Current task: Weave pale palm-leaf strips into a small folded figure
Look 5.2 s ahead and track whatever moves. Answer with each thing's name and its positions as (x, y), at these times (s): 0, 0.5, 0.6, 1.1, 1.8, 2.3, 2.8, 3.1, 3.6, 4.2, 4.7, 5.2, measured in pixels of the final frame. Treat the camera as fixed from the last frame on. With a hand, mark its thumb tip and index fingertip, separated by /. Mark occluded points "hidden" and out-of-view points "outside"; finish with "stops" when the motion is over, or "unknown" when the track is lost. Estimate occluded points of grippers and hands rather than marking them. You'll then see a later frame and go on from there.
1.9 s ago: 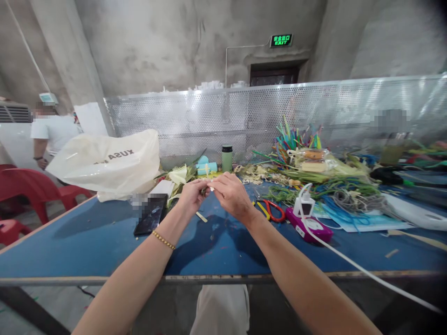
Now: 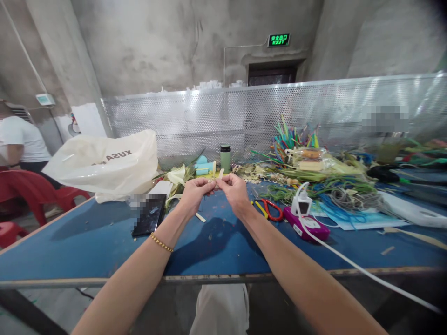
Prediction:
left hand: (219, 183)/(216, 187) (219, 186)/(216, 189) (217, 185)/(215, 189) (213, 184)/(212, 186) (214, 185)/(210, 187) (214, 186)/(212, 188) (210, 183)/(207, 185) (209, 182)/(209, 182) (210, 183)/(209, 183) (212, 186)/(209, 188) (215, 188)/(212, 191) (218, 189)/(213, 192)
right hand: (214, 178)/(220, 182) (215, 179)/(221, 185) (216, 177)/(219, 185) (214, 184)/(216, 187) (215, 184)/(217, 188) (219, 186)/(219, 187) (223, 177)/(217, 177) (217, 180)/(215, 177) stops

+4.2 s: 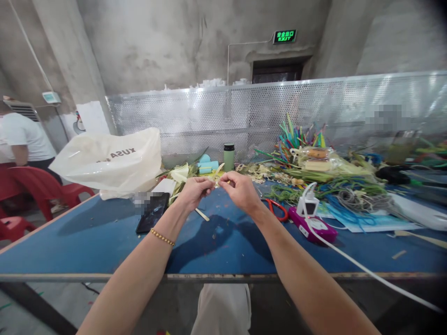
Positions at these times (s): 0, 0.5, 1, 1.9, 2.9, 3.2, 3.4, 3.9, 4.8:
pale woven palm-leaf strip figure: (217, 181) (219, 182) (219, 185) (220, 185) (220, 183) (220, 183) (220, 184) (214, 189) (217, 191)
left hand: (216, 185)/(213, 187) (219, 187)/(216, 190) (222, 188)/(217, 191) (225, 191)/(217, 195) (223, 189)/(220, 190) (221, 189)/(219, 188) (220, 188)/(217, 188) (220, 192)/(219, 190) (220, 194)/(219, 192)

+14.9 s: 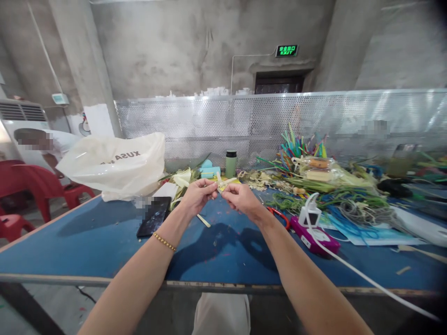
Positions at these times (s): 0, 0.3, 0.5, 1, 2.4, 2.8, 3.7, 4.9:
pale woven palm-leaf strip figure: (220, 186) (223, 192) (223, 195) (223, 196) (221, 192) (221, 192) (222, 193) (225, 191)
left hand: (219, 185)/(214, 186) (226, 194)/(219, 194) (227, 198)/(222, 200) (227, 199)/(223, 201) (223, 190)/(220, 191) (224, 192)/(220, 192) (222, 192)/(218, 191) (222, 196)/(220, 193)
right hand: (223, 192)/(228, 199) (230, 184)/(230, 188) (226, 191)/(227, 196) (223, 190)/(226, 196) (224, 189)/(227, 200) (222, 191)/(227, 197) (221, 190)/(226, 193) (229, 183)/(229, 189)

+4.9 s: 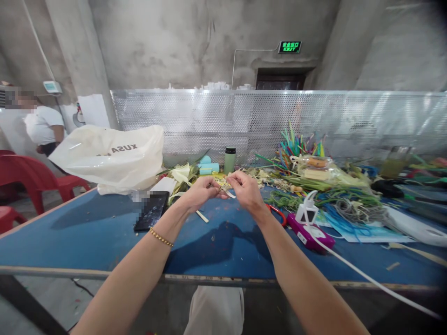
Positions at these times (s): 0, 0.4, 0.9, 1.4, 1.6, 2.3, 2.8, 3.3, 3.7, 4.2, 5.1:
left hand: (221, 192)/(219, 188) (220, 190)/(216, 185) (221, 188)/(223, 174) (229, 190)/(230, 190) (226, 189)/(226, 190) (226, 189)/(220, 191) (225, 183)/(219, 188) (221, 182)/(213, 188) (230, 197)/(225, 199) (230, 192)/(225, 200) (221, 190)/(221, 191)
right hand: (228, 178)/(229, 185) (229, 177)/(229, 184) (228, 177)/(229, 183) (227, 177)/(227, 181) (226, 180)/(229, 185) (230, 179)/(232, 182) (221, 186)/(226, 194) (225, 184)/(228, 192) (226, 184)/(227, 189) (226, 183)/(229, 186) (229, 191)/(225, 193)

